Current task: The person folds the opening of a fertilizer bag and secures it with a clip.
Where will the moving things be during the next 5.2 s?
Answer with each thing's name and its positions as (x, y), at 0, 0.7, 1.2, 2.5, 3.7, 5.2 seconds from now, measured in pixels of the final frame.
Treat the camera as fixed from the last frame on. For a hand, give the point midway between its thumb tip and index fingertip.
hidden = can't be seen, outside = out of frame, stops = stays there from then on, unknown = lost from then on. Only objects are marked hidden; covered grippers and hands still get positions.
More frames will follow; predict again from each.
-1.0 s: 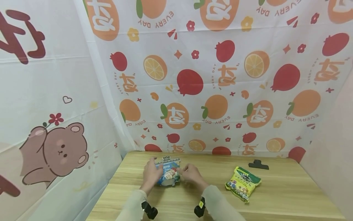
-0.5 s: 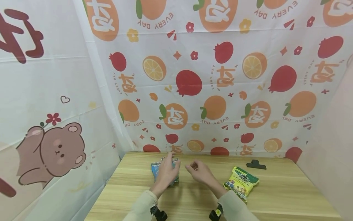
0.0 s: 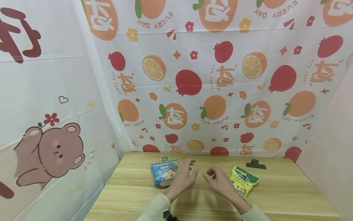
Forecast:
yellow and green fertilizer bag: (243, 182) (240, 181) (239, 183) (242, 184) (241, 182) (239, 174)
left hand: (188, 166) (205, 175) (215, 180) (226, 186) (229, 185) (228, 183)
right hand: (195, 176) (225, 181) (239, 183) (243, 185) (241, 182) (239, 177)

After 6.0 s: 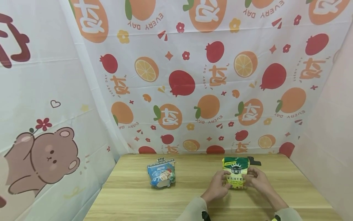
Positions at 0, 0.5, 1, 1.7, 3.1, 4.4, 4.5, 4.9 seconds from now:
yellow and green fertilizer bag: (236, 173) (236, 175) (236, 177) (237, 178) stops

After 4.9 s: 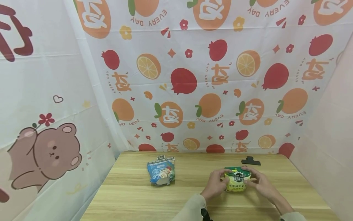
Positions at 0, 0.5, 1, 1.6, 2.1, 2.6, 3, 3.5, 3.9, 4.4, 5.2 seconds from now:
left hand: (222, 176) (222, 176) (222, 177) (223, 179) (223, 179) (224, 179) (223, 179) (223, 180) (224, 179) (225, 179) (228, 180)

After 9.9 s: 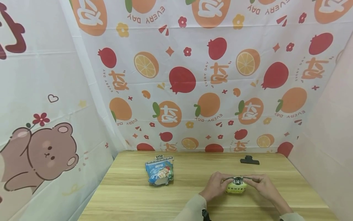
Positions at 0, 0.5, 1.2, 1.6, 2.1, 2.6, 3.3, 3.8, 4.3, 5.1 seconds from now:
black bag clip: (249, 161) (249, 161) (249, 161) (249, 161) (249, 161) (249, 161) (249, 160) (249, 160) (247, 160) (249, 169)
right hand: (234, 180) (236, 180) (237, 180) (238, 180) (239, 179) (241, 166) (246, 159) (244, 160) (241, 161) (242, 167)

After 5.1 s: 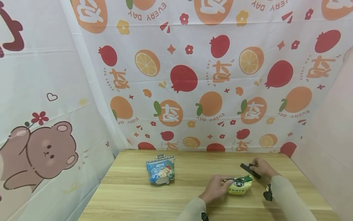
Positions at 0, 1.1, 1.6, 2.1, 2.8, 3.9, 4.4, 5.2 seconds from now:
black bag clip: (251, 169) (259, 172) (252, 164) (240, 164) (237, 170) (239, 177) (240, 177) (243, 179)
right hand: (244, 168) (254, 172) (246, 164) (235, 166) (231, 173) (234, 179) (236, 179) (242, 180)

